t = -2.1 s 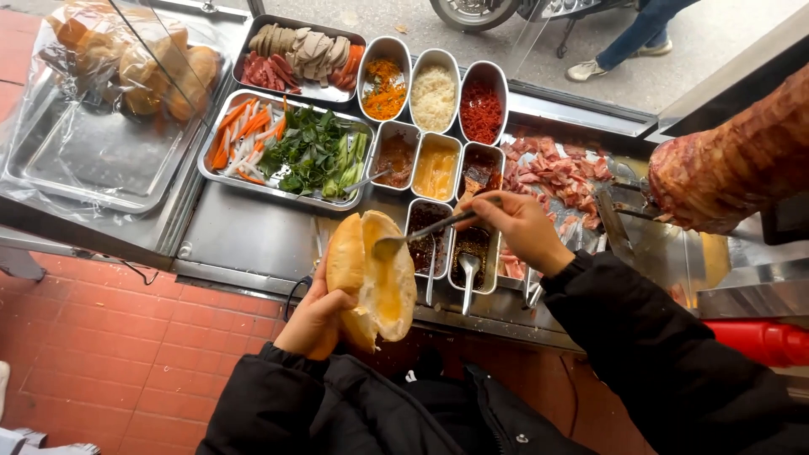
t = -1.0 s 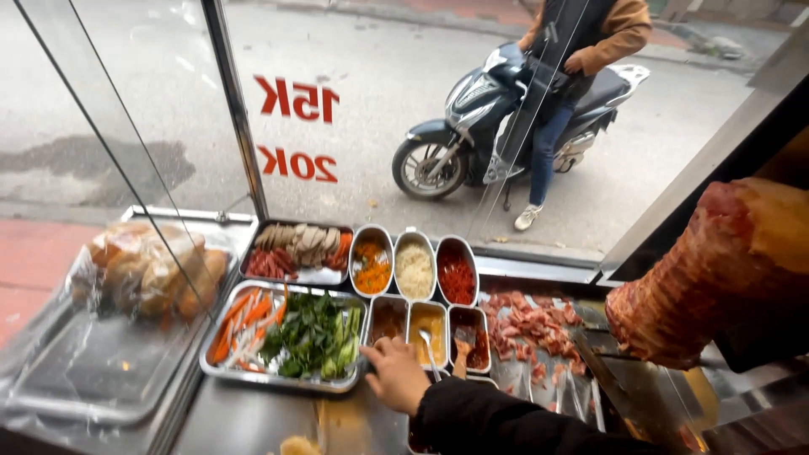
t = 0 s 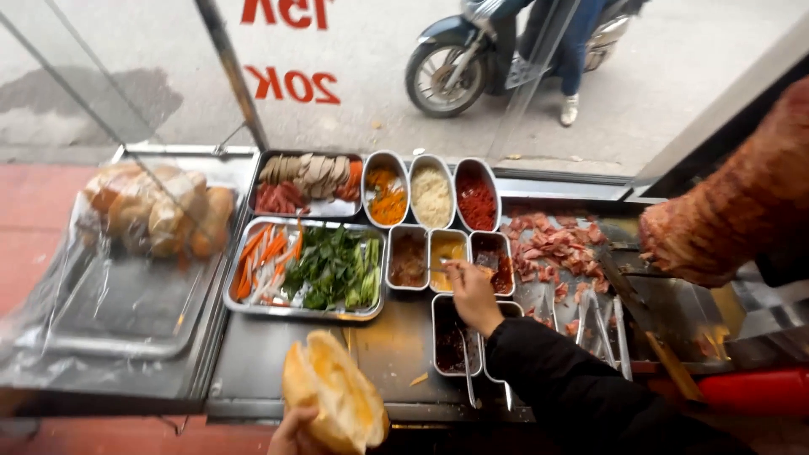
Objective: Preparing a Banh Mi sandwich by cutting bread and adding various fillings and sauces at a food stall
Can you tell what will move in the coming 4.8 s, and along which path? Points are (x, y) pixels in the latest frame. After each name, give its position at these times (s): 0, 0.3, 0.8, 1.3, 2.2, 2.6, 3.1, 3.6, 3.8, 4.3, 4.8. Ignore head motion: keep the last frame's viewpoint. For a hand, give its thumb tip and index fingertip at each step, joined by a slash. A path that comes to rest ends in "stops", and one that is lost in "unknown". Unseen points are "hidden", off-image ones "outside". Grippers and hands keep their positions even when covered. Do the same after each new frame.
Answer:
split baguette: (335, 392) (329, 379) (301, 373) (343, 337) (355, 316) (352, 317) (354, 315) (362, 312) (359, 309) (362, 307) (364, 303)
metal pâté spoon: (432, 268) (423, 270) (406, 274) (406, 268) (408, 289) (408, 279) (408, 267) (409, 288) (415, 284) (415, 294) (418, 301)
left hand: (309, 403)/(300, 369) (311, 398)/(308, 365) (281, 387)/(281, 355) (319, 342)/(340, 322) (335, 327)/(355, 305) (332, 328)/(351, 306) (334, 327)/(353, 305) (342, 324)/(360, 303) (339, 320)/(357, 299) (342, 318)/(360, 297) (343, 312)/(363, 294)
right hand: (447, 269)/(442, 269) (440, 264)/(435, 256) (425, 280)/(418, 274) (421, 276)/(419, 273) (418, 294)/(418, 294) (421, 283)/(420, 283) (424, 279)/(419, 276) (425, 293)/(421, 291) (437, 291)/(429, 290) (438, 299)/(427, 297) (443, 303)/(430, 301)

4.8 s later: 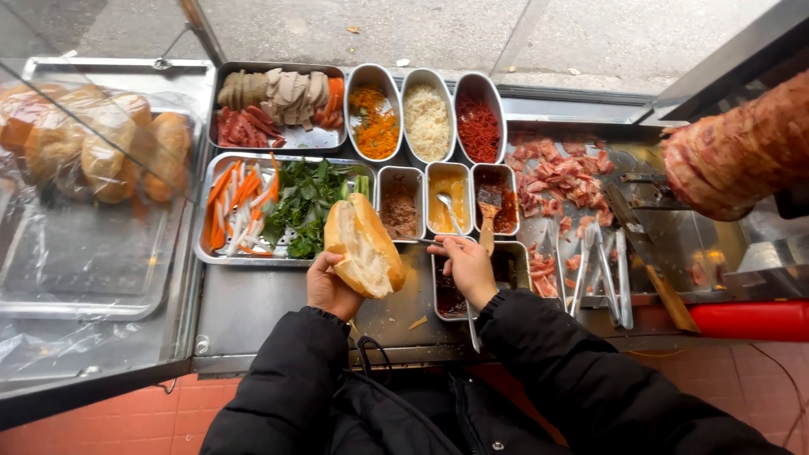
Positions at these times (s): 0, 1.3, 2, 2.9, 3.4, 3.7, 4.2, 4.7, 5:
split baguette: (363, 245) (348, 257) (346, 258) (335, 264) (343, 278) (342, 280) (344, 284) (352, 288) (329, 287)
metal pâté spoon: (421, 240) (393, 261) (405, 255) (409, 264) (397, 235) (407, 229) (420, 261) (407, 262) (415, 270)
left hand: (340, 257)/(360, 234) (342, 260)/(309, 226) (350, 296)/(296, 233) (328, 289)/(286, 240) (347, 318)/(296, 254) (347, 326)/(300, 261) (349, 331)/(313, 264) (346, 323)/(304, 257) (316, 314)/(286, 266)
right hand: (448, 241)/(434, 238) (436, 287)/(419, 276) (456, 259)/(439, 258) (455, 264)/(437, 265) (460, 238)/(443, 235) (472, 232)/(453, 230) (472, 260)/(452, 262) (462, 266)/(444, 264) (469, 270)/(451, 271)

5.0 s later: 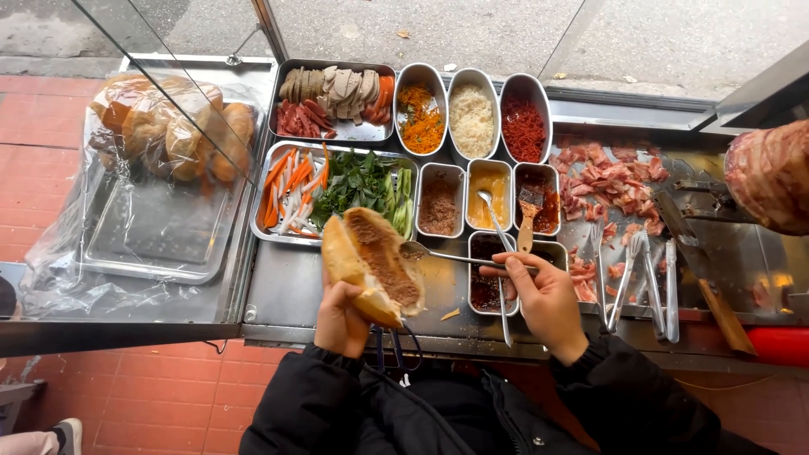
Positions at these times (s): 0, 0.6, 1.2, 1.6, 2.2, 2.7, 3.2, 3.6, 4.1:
split baguette: (373, 267) (338, 291) (429, 305) (444, 306) (446, 304) (446, 303) (438, 304) (454, 294) (450, 290)
metal pâté spoon: (455, 258) (443, 218) stops
metal chili sauce spoon: (503, 311) (503, 311) (530, 282) (535, 291) (538, 297) (533, 300) (538, 304) (546, 298) (534, 313)
left hand: (360, 289)/(334, 244) (316, 304)/(322, 270) (403, 307)/(429, 286) (420, 309)/(446, 292) (422, 308)/(449, 291) (421, 306)/(448, 290) (423, 308)/(429, 286) (449, 297)/(419, 259) (439, 305)/(413, 254)
right hand: (509, 259)/(491, 258) (497, 265)/(485, 248) (525, 310)/(517, 305) (553, 307)/(546, 300) (560, 298)/(546, 301) (561, 298)/(546, 301) (586, 317)/(570, 318) (605, 313)/(585, 313) (578, 316)/(559, 316)

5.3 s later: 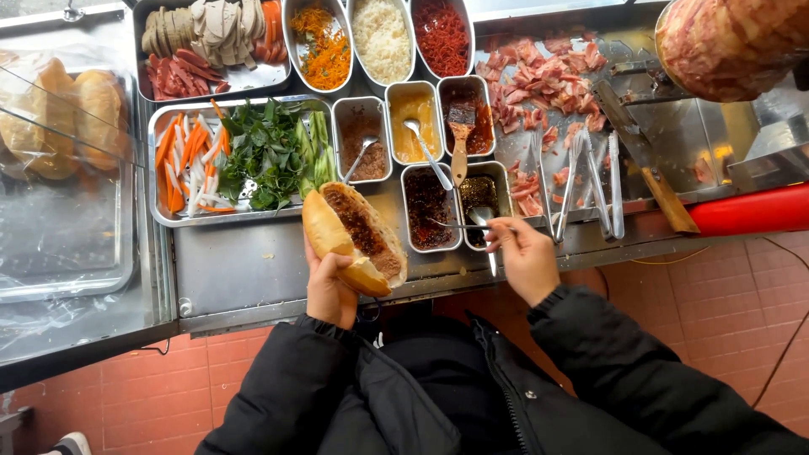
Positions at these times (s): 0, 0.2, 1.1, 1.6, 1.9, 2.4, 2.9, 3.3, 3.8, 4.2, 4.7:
split baguette: (354, 239) (353, 243) (365, 235) (361, 235) (377, 242) (379, 244) (352, 229) (325, 226) (293, 247) (311, 247) (342, 248)
metal chili sauce spoon: (460, 226) (461, 231) (442, 255) (442, 236) (437, 193) (437, 191) (432, 245) (471, 233) (448, 253) stops
left hand: (350, 260)/(301, 223) (349, 264)/(303, 225) (357, 260)/(317, 219) (355, 263)/(310, 215) (368, 272)/(328, 215) (368, 273)/(331, 212) (352, 261)/(298, 215) (320, 254)/(288, 220) (274, 280)/(270, 231) (291, 278)/(285, 228) (322, 279)/(314, 232)
right hand: (505, 223)/(492, 227) (499, 221)/(486, 227) (504, 255)/(489, 257) (501, 223)/(484, 230) (498, 185)/(479, 192) (499, 184)/(480, 191) (497, 236)/(480, 240) (538, 227)/(519, 231) (509, 251)/(494, 248) (583, 210)/(592, 198) (587, 212)/(598, 204)

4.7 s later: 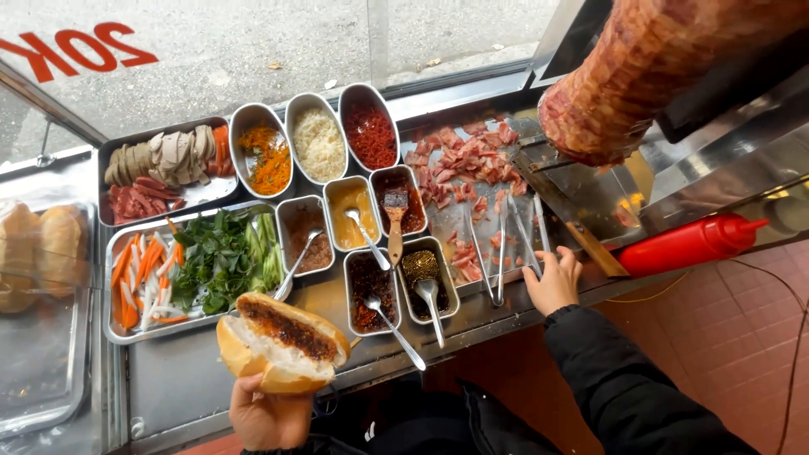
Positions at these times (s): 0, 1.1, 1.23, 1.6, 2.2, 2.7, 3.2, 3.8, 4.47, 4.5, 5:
split baguette: (282, 343) (144, 356) (127, 354) (122, 312) (144, 236) (122, 243) (121, 241) (124, 242) (134, 242) (135, 241) (125, 239)
metal tongs: (532, 234) (218, 218) (185, 183) (172, 157) (136, 213) (162, 172) (130, 164) (154, 151) (148, 175) (147, 174) (131, 195)
pale pork roll slice: hidden hidden hidden (152, 155) (84, 206) (96, 223) (98, 221) (106, 221) (117, 221) (117, 221) (106, 220)
pale pork roll slice: hidden hidden hidden hidden hidden (137, 165) (73, 179) (147, 249) (157, 249) (158, 249) (149, 245)
pale pork roll slice: hidden hidden hidden hidden hidden hidden hidden hidden (123, 168) (123, 167) (86, 215)
left hand: (259, 379)/(255, 331) (108, 379)/(122, 334) (89, 378)/(111, 332) (83, 328)/(111, 290) (114, 244)/(135, 227) (93, 249)/(112, 231) (97, 248)/(107, 231) (100, 249)/(111, 228) (106, 249)/(125, 230) (106, 250)/(125, 230) (96, 247)/(117, 227)
right hand: (526, 269)/(536, 260) (257, 235)/(251, 211) (220, 200)/(214, 181) (208, 182)/(209, 169) (193, 242)/(191, 220) (201, 191)/(199, 176) (188, 176)/(181, 165) (197, 174)/(191, 157) (190, 193)/(186, 181) (189, 191)/(184, 180) (188, 205)/(182, 191)

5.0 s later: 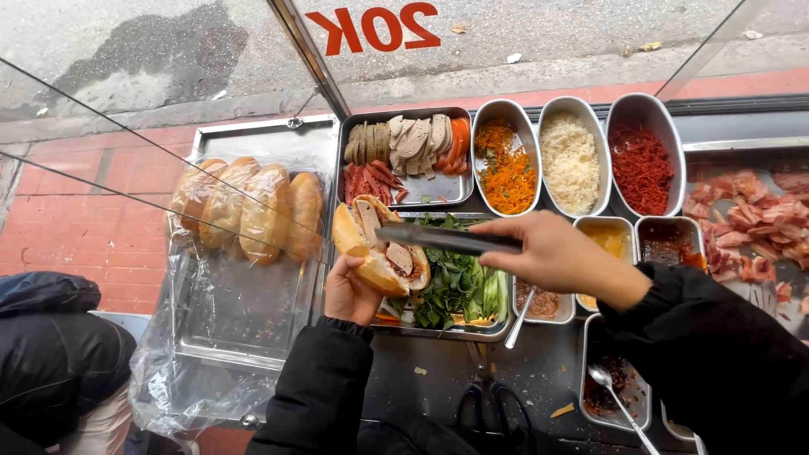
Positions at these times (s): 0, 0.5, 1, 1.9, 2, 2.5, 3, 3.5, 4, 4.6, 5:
metal tongs: (445, 238) (475, 153) (469, 171) (447, 211) (445, 253) (444, 243) (472, 170) (465, 170) (466, 167) (462, 235) (455, 242)
pale pork roll slice: (399, 258) (402, 266) (406, 268) (406, 260) (405, 259) (409, 264) (407, 269) (409, 269) (413, 270) (406, 263) hidden
pale pork roll slice: (380, 235) (391, 253) (394, 253) (393, 247) (394, 247) (396, 250) (394, 254) (398, 254) (400, 256) (393, 251) hidden
pink ham slice with orange rind: hidden (450, 155) (449, 158) (388, 161) (376, 217) (375, 224) (373, 227) (377, 227) (381, 229) (372, 225) (372, 229)
pink ham slice with orange rind: hidden hidden hidden hidden hidden hidden (447, 162) (444, 161) (442, 161) (405, 181) (396, 263)
right hand: (485, 253)/(471, 227) (488, 186)/(489, 164) (480, 202)/(489, 185) (481, 248)/(476, 222) (479, 282)/(468, 256) (473, 276)/(469, 245) (481, 202)/(489, 187) (473, 200)/(486, 188) (472, 195)/(481, 185) (485, 275)/(481, 247) (476, 283)/(474, 254)

